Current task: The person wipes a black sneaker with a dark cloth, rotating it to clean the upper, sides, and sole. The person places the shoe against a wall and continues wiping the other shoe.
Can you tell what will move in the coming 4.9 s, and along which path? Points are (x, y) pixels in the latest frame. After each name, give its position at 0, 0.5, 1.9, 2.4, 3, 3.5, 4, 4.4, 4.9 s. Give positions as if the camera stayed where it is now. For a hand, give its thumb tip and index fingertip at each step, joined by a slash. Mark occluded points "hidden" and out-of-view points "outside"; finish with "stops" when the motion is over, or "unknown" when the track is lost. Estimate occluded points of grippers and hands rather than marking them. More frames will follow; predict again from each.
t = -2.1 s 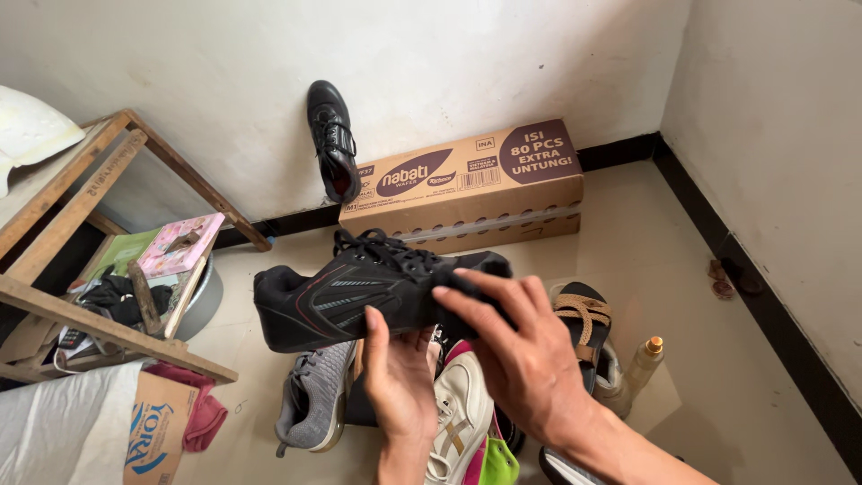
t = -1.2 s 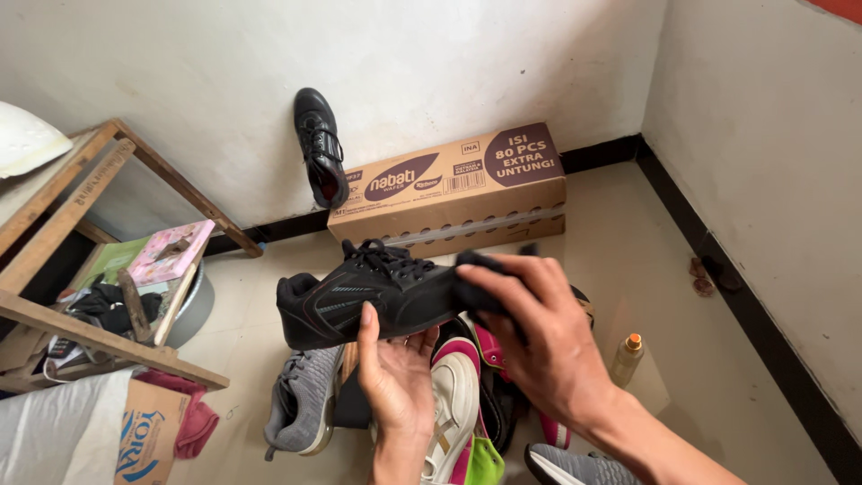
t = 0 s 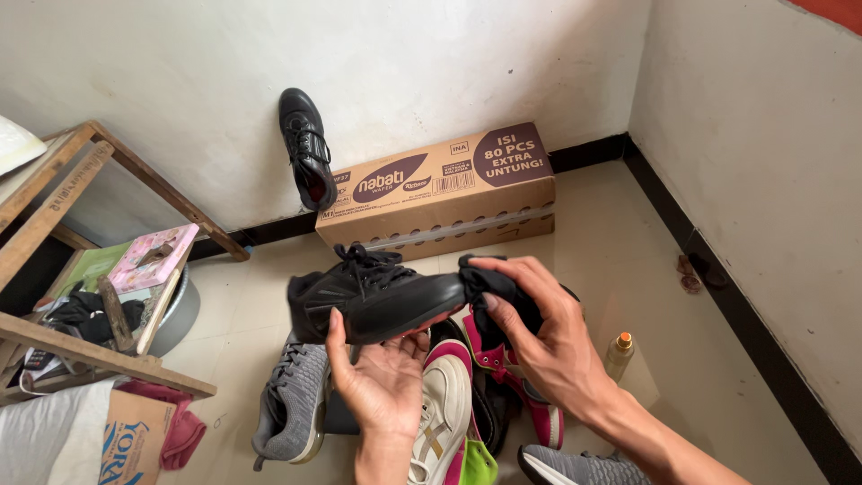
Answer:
black sneaker: (374, 300) (376, 297) (350, 306) (376, 312) (448, 302) (432, 299) (420, 298) (394, 306) (404, 295)
dark cloth: (496, 290) (468, 314) (424, 342) (466, 335) (498, 293) (474, 296) (463, 295) (422, 305) (476, 295)
left hand: (329, 323)/(384, 297) (330, 316)/(383, 291) (315, 332)/(357, 296) (311, 315)/(369, 286) (448, 345)/(397, 326) (481, 346)/(398, 283) (448, 337)/(387, 293) (443, 346)/(396, 301) (388, 326)/(364, 301)
right hand: (488, 301)/(475, 265) (462, 337)/(447, 288) (436, 379)/(401, 343) (453, 376)/(442, 312) (459, 311)/(472, 268) (432, 326)/(447, 267) (463, 323)/(445, 278) (441, 336)/(415, 270) (491, 326)/(463, 277)

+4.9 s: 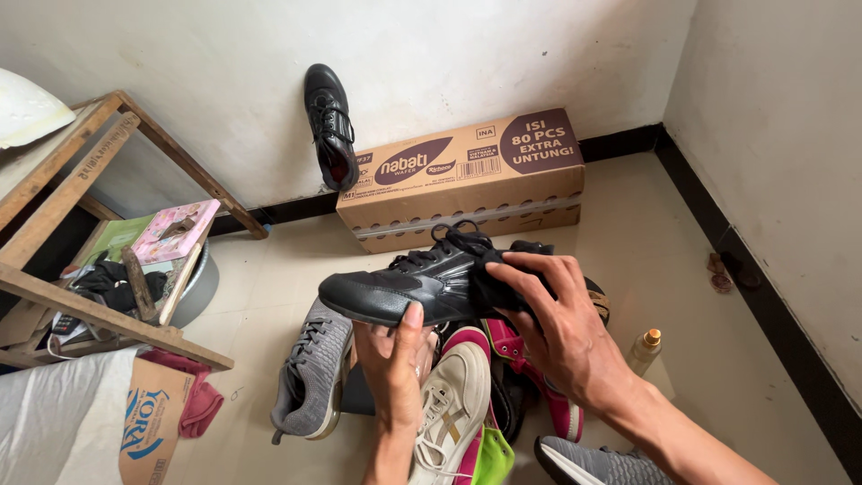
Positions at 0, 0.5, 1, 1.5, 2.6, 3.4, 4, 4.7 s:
black sneaker: (428, 280) (412, 277) (407, 273) (409, 275) (414, 292) (411, 287) (406, 286) (423, 282)
dark cloth: (505, 283) (471, 297) (516, 272) (463, 285) (463, 269) (499, 265) (539, 265) (475, 303)
left hand: (412, 311)/(387, 284) (376, 312)/(353, 285) (370, 311)/(345, 280) (362, 318)/(371, 289) (400, 335)/(387, 301) (371, 333)/(385, 299) (345, 337)/(356, 300) (366, 329)/(379, 293)
right hand: (519, 316)/(494, 264) (482, 332)/(455, 286) (522, 299)/(507, 251) (475, 318)/(452, 266) (464, 301)/(449, 249) (498, 292)/(495, 242) (531, 278)/(533, 231) (479, 341)/(453, 289)

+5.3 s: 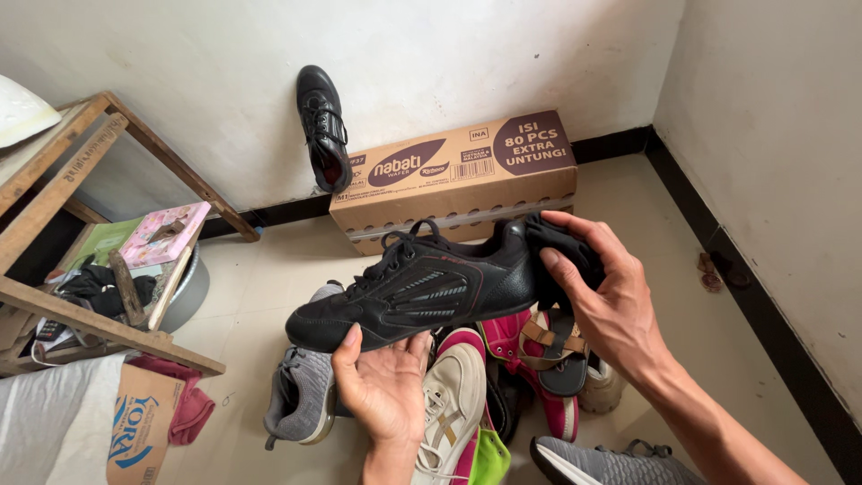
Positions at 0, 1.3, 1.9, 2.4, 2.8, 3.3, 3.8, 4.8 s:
dark cloth: (563, 260) (540, 269) (482, 274) (454, 277) (487, 282) (452, 303) (500, 282) (487, 286)
left hand: (351, 334)/(370, 293) (374, 328)/(378, 296) (405, 324)/(376, 295) (420, 322)/(388, 294) (382, 317)/(355, 298) (384, 313)/(365, 298) (360, 318)/(360, 302) (367, 324)/(363, 301)
right hand: (545, 256)/(547, 217) (526, 271)/(535, 235) (476, 289)/(472, 243) (449, 302)/(445, 249) (480, 302)/(478, 255) (461, 330)/(444, 279) (509, 306)/(497, 266) (487, 309)/(481, 266)

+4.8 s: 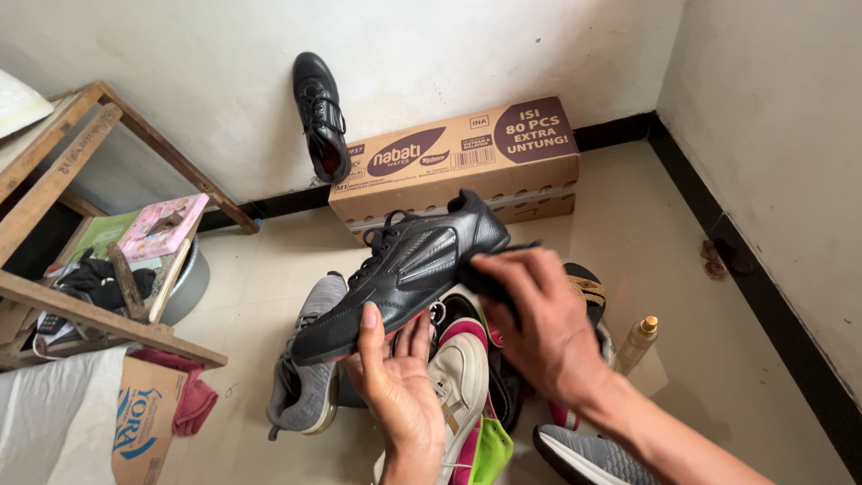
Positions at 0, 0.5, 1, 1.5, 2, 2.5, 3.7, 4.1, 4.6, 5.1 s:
black sneaker: (407, 273) (409, 275) (408, 277) (412, 283) (422, 283) (423, 287) (419, 281) (405, 283) (417, 280) (413, 289)
dark cloth: (488, 278) (469, 295) (483, 267) (458, 285) (447, 301) (460, 307) (430, 324) (495, 276) (428, 323) (468, 283)
left hand: (366, 318)/(361, 295) (375, 320)/(366, 295) (376, 321)/(369, 300) (387, 319)/(375, 298) (359, 326)/(386, 297) (359, 326)/(381, 299) (376, 335)/(362, 298) (354, 334)/(351, 298) (362, 337)/(355, 297) (376, 337)/(354, 296)
right hand: (488, 301)/(481, 258) (461, 310)/(462, 265) (483, 284)/(476, 238) (452, 303)/(448, 256) (441, 320)/(434, 275) (466, 329)/(452, 283) (443, 348)/(427, 298) (493, 291)/(490, 249) (437, 347)/(420, 297) (470, 303)/(458, 263)

